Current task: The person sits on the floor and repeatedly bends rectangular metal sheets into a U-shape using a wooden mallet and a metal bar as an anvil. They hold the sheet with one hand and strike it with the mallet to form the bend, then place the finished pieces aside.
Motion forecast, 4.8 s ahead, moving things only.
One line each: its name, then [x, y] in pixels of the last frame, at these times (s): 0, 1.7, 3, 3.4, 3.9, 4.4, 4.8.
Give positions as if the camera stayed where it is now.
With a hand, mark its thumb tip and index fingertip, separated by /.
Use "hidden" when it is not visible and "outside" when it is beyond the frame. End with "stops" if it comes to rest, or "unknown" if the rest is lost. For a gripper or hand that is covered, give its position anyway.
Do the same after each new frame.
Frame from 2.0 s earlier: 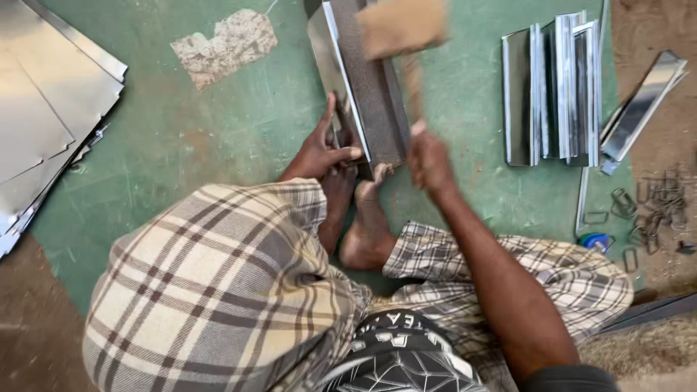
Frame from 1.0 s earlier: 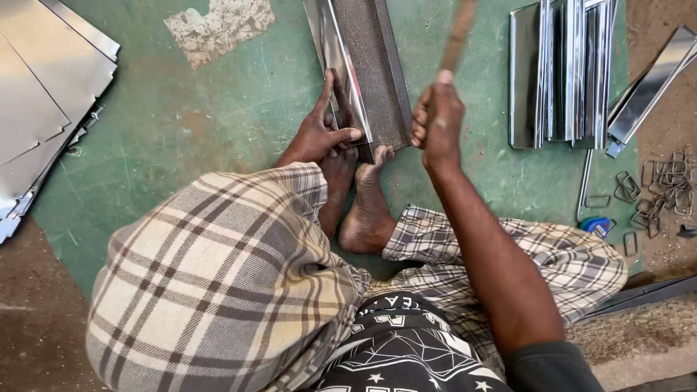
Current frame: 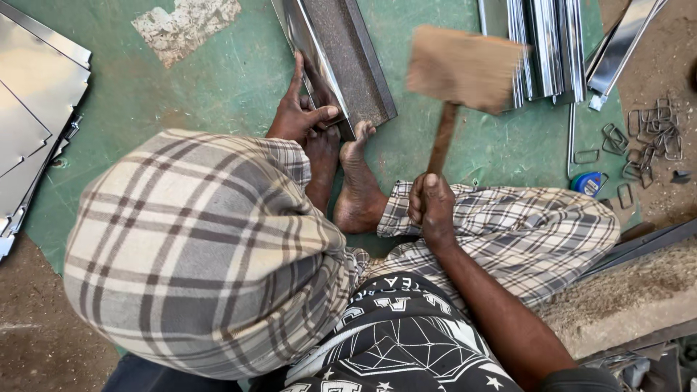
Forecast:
wooden mallet: [455, 96] [420, 78] stops
pair of shiny folded metal strips: [310, 57] [355, 43] [356, 80] [353, 62] [361, 80] [345, 77] [358, 93]
left hand: [334, 113]/[292, 58] outside [367, 123]/[340, 55] [369, 119]/[338, 45] [360, 130]/[344, 53] [356, 96]/[324, 33] [367, 118]/[340, 49]
right hand: [436, 178]/[421, 192] [346, 214]/[366, 205] [374, 134]/[365, 117] [362, 134]/[364, 108] [372, 133]/[357, 127] [354, 139]/[351, 118] [360, 128]/[351, 112]

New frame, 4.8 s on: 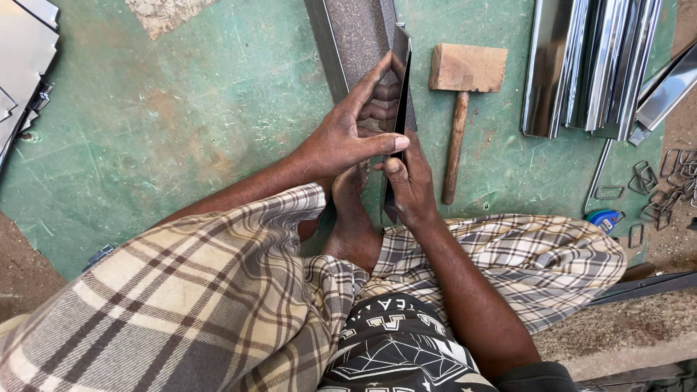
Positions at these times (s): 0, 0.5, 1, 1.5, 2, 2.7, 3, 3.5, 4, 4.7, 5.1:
wooden mallet: [463, 94] [463, 94] [463, 94] [463, 94] [463, 94] [463, 94] [463, 94] [463, 94] [459, 82] [394, 93] [619, 171]
pair of shiny folded metal strips: [397, 114] [397, 124] [400, 106] [390, 93] [370, 87] [325, 62] [328, 55] [319, 51] stops
left hand: [404, 146]/[384, 56] [384, 145]/[373, 70] [354, 68]/[404, 73] [362, 74]/[368, 72] [333, 42]/[312, 2] [296, 9]/outside [312, 25]/outside [315, 32]/[291, 5] [309, 27]/outside [311, 29]/outside [312, 27]/outside
right hand: [395, 159]/[385, 130] [404, 160]/[395, 153] [405, 134]/[407, 140] [417, 113]/[413, 98] [401, 92]/[415, 61] [352, 139]/[362, 100] [355, 114]/[364, 84] [363, 103]/[378, 71] [440, 161]/[442, 166] [411, 171]/[399, 190] [461, 203]/[449, 180]

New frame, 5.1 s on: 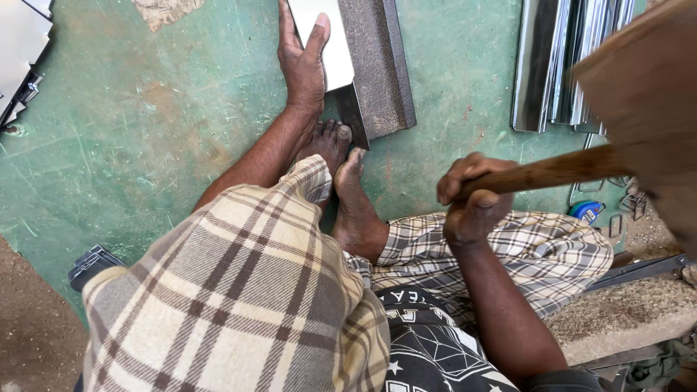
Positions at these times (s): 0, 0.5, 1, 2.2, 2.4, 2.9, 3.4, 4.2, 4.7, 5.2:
wooden mallet: [621, 152] [422, 75] [408, 77] [382, 28] [377, 20] [438, 13] [451, 12] [394, 56] [408, 96] [481, 36]
pair of shiny folded metal strips: [329, 41] [329, 38] [327, 40] [331, 70] [330, 68] [330, 66] [329, 65] [326, 56] stops
left hand: [324, 20]/outside [324, 21]/outside [322, 9]/outside outside outside/[308, 9] outside/[308, 6] outside outside/[302, 8] unknown
right hand: [476, 185]/[460, 167] [430, 159]/[423, 169] [425, 141]/[428, 159] [411, 87]/[401, 116] [407, 83]/[398, 112] [441, 72]/[429, 91] [431, 63]/[421, 79] [431, 146]/[426, 162] [437, 176]/[426, 191] [449, 126]/[429, 147]

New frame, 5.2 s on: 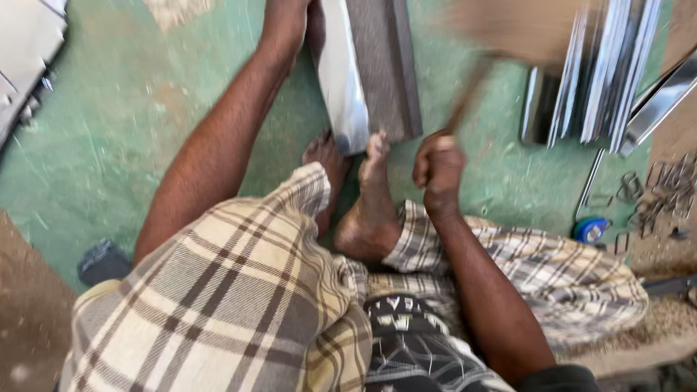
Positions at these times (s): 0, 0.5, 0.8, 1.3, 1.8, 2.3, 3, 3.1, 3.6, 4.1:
wooden mallet: [495, 49] outside outside [534, 35] [426, 76] [436, 79] [524, 80] [613, 112] [404, 104] [533, 75]
right hand: [459, 134]/[437, 154] [451, 82]/[424, 107] [453, 66]/[425, 93] [463, 116]/[432, 138] [427, 149]/[416, 176] [442, 148]/[419, 174] [470, 169]/[441, 188] [493, 182]/[457, 185] [437, 163]/[418, 194] [469, 143]/[432, 166]

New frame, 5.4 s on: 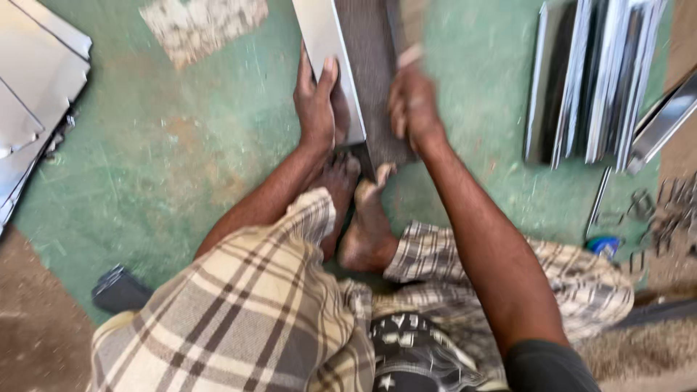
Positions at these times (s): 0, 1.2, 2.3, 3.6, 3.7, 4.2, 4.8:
wooden mallet: [412, 27] [394, 45] [473, 102] [453, 92] stops
pair of shiny folded metal strips: [335, 63] [335, 69] [339, 83] [396, 79] [440, 79] [557, 84] [559, 83]
left hand: [330, 65]/[311, 39] [332, 68]/[307, 41] [330, 66]/[308, 39] [392, 108]/[379, 82] [414, 127]/[417, 97] [403, 141]/[411, 115] [390, 133]/[399, 112]
right hand: [437, 55]/[414, 85] [427, 58]/[406, 88] [468, 174]/[439, 198] [396, 159]/[432, 111] [406, 150]/[443, 104] [551, 135]/[575, 97] [522, 133]/[568, 101]

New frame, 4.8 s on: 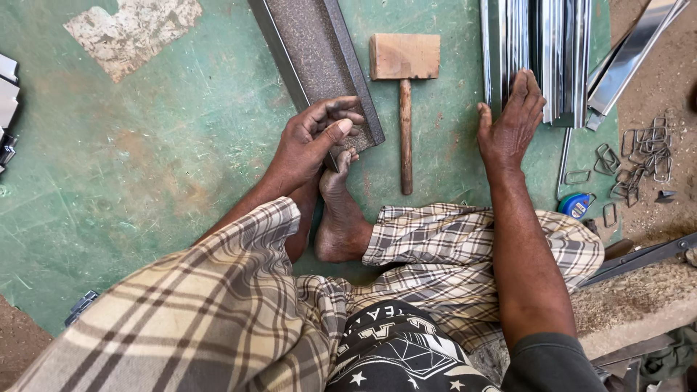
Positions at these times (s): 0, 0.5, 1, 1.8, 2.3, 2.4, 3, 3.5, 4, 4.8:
pair of shiny folded metal strips: [510, 52] [503, 33] stops
flat shiny metal strip: hidden hidden [116, 316] [116, 316] [109, 309] [112, 307] [107, 312] [77, 276] [275, 74] [240, 88]
left hand: [345, 125]/[352, 102] [263, 97]/[261, 74] [220, 251]/[210, 236] [169, 244]/[145, 226] [149, 289]/[95, 317] [151, 289]/[100, 316] [154, 295]/[105, 312] [115, 266]/[100, 248] [255, 77]/[282, 48] [276, 98]/[239, 39]
right hand: [484, 106]/[524, 69] [347, 205]/[359, 185] [342, 177]/[355, 164] [341, 163]/[354, 144] [346, 160]/[362, 142] [345, 162]/[362, 143] [342, 166]/[359, 145] [344, 173]/[363, 155] [352, 167]/[356, 158] [326, 89]/[327, 77]

